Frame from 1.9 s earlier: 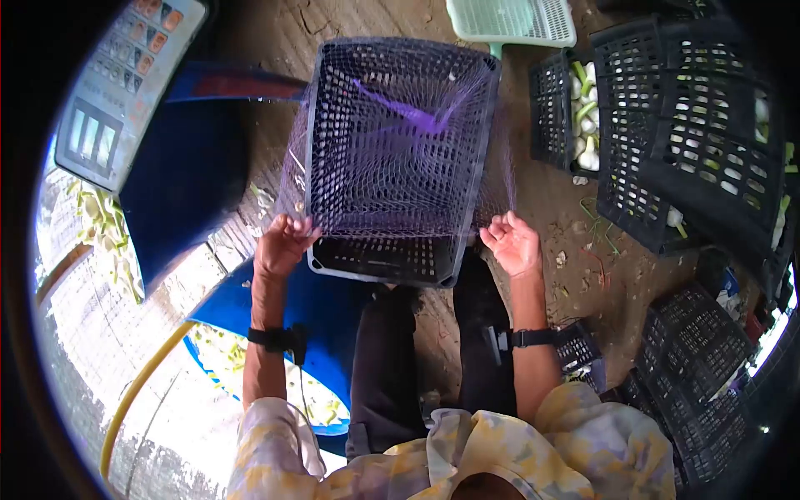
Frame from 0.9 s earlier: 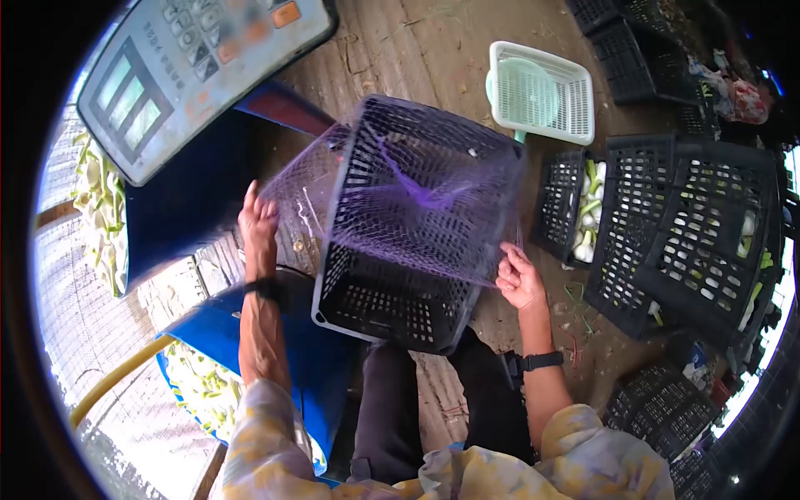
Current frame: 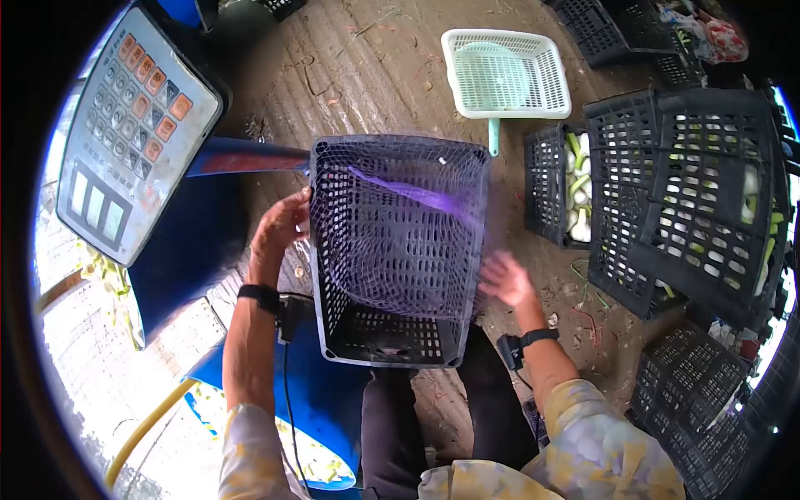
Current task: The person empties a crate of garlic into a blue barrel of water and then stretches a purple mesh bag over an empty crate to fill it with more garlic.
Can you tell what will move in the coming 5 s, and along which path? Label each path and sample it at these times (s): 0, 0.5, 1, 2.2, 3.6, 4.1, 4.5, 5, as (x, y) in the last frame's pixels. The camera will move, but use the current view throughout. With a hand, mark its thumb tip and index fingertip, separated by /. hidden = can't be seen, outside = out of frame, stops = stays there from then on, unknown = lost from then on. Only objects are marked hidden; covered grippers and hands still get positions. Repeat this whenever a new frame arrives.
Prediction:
black plastic crate: (396, 250) (396, 250) (396, 250) (396, 250) (396, 250) (398, 261) (403, 265) (407, 260)
purple mesh bag: (406, 219) (427, 201) (421, 177) (420, 186) (427, 214) (389, 259) (395, 293) (416, 274)
left hand: (301, 184)/(313, 193) (315, 161)/(320, 162) (300, 152)/(305, 155) (305, 163)/(303, 169) (282, 227)/(296, 233) (301, 367)/(307, 374) (332, 392)/(337, 398) (334, 366)/(336, 370)
right hand: (506, 255)/(495, 253) (498, 149)/(493, 157) (511, 111)/(507, 115) (504, 119)/(508, 126) (537, 267)/(527, 263) (458, 398)/(454, 404) (432, 366)/(421, 361) (471, 372)/(465, 380)

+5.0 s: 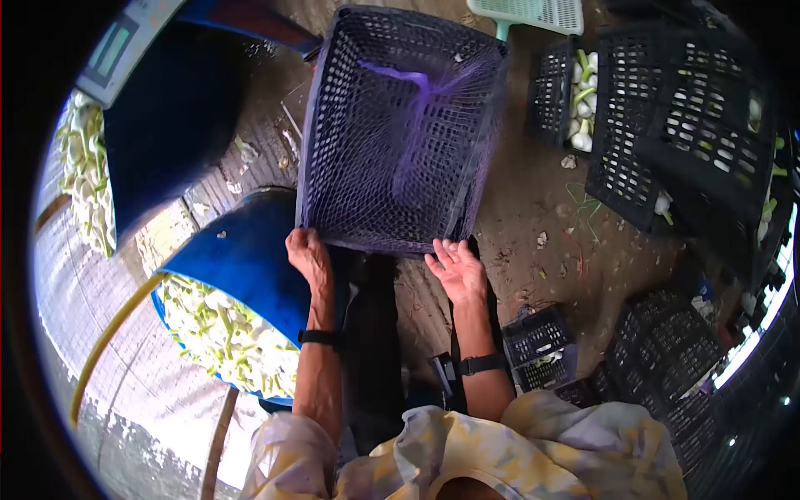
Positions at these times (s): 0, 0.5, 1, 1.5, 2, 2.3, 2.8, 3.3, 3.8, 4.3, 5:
black plastic crate: (398, 135) (393, 119) (406, 117) (403, 107) (363, 120) (362, 124) (360, 126) (366, 129) (367, 130) (384, 131) (398, 143)
purple mesh bag: (410, 119) (427, 83) (468, 91) (453, 81) (371, 88) (392, 87) (398, 79) (401, 87) (401, 89) (411, 97) (406, 123)
left hand: (307, 226)/(309, 233) (310, 217)/(314, 223) (330, 204)/(333, 203) (330, 206)/(335, 198) (330, 242)/(324, 253) (345, 250)/(335, 250) (329, 247)/(330, 247) (333, 257)/(337, 256) (332, 260)/(339, 259) (352, 243)/(358, 249) (361, 257)/(362, 257)
right hand: (463, 237)/(455, 246) (534, 119)/(521, 119) (567, 79)/(555, 79) (557, 82)/(545, 83) (475, 32)/(470, 35) (488, 32)/(483, 33) (495, 7)/(505, 15) (480, 1)/(484, 6) (482, 6)/(483, 9) (514, 89)/(509, 84) (469, 219)/(468, 221)

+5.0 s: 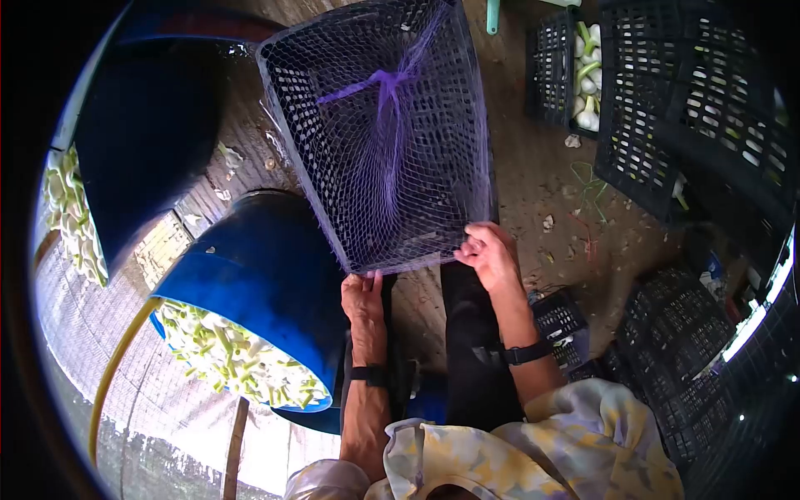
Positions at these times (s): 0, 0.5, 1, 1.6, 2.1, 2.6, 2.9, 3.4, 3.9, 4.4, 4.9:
black plastic crate: (385, 137) (408, 140) (422, 151) (394, 131) (371, 119) (338, 132) (338, 181) (326, 273) (319, 277) (318, 281) (307, 268)
purple mesh bag: (388, 119) (420, 121) (458, 141) (414, 116) (390, 102) (323, 129) (331, 180) (311, 309) (307, 301) (309, 306) (297, 283)
left hand: (354, 272)/(355, 271) (355, 268)/(356, 266) (334, 289)/(335, 277) (288, 237)/(292, 236) (285, 231)/(287, 231) (323, 262)/(335, 253) (318, 292)/(319, 283) (316, 316)/(320, 312) (307, 306)/(309, 304) (301, 307)/(300, 307) (279, 286)/(279, 286)
right hand: (469, 225)/(468, 227) (485, 241)/(484, 243) (533, 274)/(541, 264) (451, 262)/(453, 236) (442, 247)/(445, 226) (430, 206)/(429, 201) (406, 283)/(401, 279) (247, 270)/(254, 259) (261, 282)/(263, 278) (265, 288)/(272, 278) (253, 273)/(255, 271)

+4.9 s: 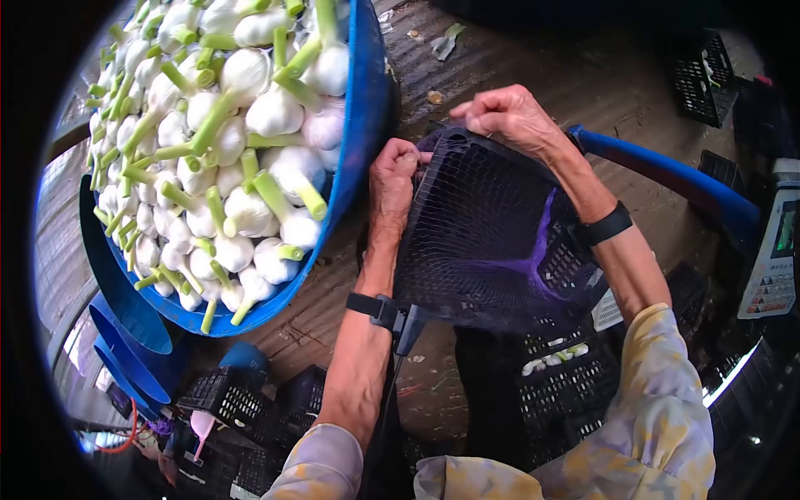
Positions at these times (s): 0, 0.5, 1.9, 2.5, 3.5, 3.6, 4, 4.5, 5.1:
black plastic crate: (500, 235) (506, 234) (484, 273) stops
purple mesh bag: (515, 252) (521, 238) (480, 308) (480, 313) (485, 302) (494, 293) (486, 274) stops
left hand: (417, 152)/(421, 155) (423, 137)/(428, 142) (392, 342)/(394, 333) (392, 338)/(391, 333) (390, 323)/(389, 329) (397, 307)/(399, 307) (333, 351)/(335, 348) (218, 460)/(212, 461) outside
right hand: (473, 124)/(471, 125) (455, 114)/(455, 119) (371, 330)/(374, 321) (366, 326)/(372, 324) (379, 313)/(380, 305) (375, 304)/(378, 295) (294, 382)/(295, 365) outside outside

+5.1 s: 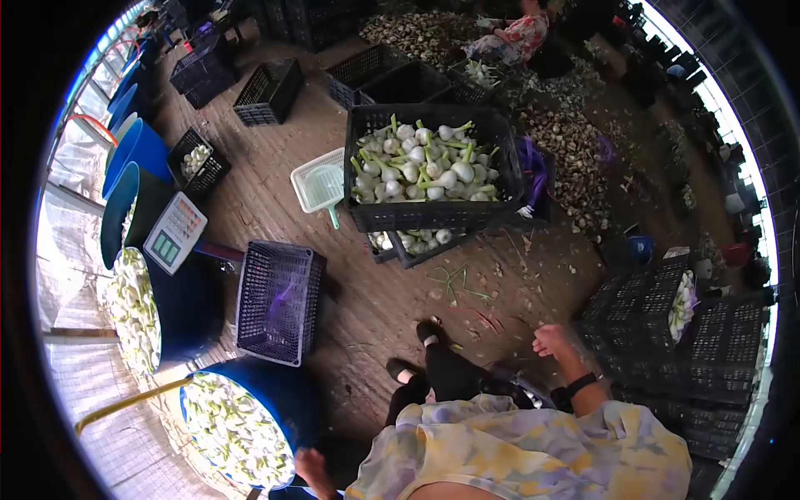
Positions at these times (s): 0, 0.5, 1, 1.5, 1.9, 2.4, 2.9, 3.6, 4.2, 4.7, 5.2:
black plastic crate: (431, 165) (438, 201) (456, 206) (424, 421) outside outside outside outside outside outside outside
batch of white garlic bulbs: (422, 162) (434, 199) (451, 210) (428, 420) outside outside outside outside outside outside hidden
left hand: (301, 452)/(308, 456) (352, 199)/(340, 195) (373, 194)/(373, 194) outside outside outside outside outside outside outside outside
right hand: (535, 331)/(534, 335) (544, 227)/(543, 222) (552, 219)/(550, 208) (487, 348)/(465, 338) outside outside outside outside outside outside (374, 444)/(378, 439)

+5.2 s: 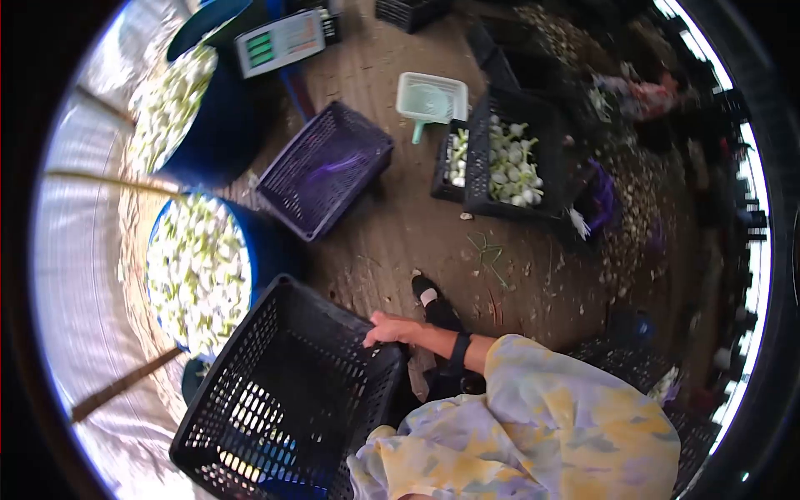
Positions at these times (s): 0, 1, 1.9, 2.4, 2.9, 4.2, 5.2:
black plastic crate: (294, 400) (316, 141) (317, 156) stops
purple mesh bag: hidden hidden (622, 204) (616, 220) (643, 172) (555, 80) (565, 148)
left hand: (245, 487)/(246, 484) (283, 209)/(284, 217) (580, 174)/(573, 175) (595, 169)/(587, 171) (592, 163)/(587, 178) (572, 85)/(548, 74) (559, 123)/(560, 150)
right hand: (382, 328)/(386, 327) (399, 154)/(402, 164) (619, 214)/(618, 217) (604, 241)/(604, 243) (631, 193)/(626, 191) (561, 76)/(547, 48) (559, 140)/(557, 147)

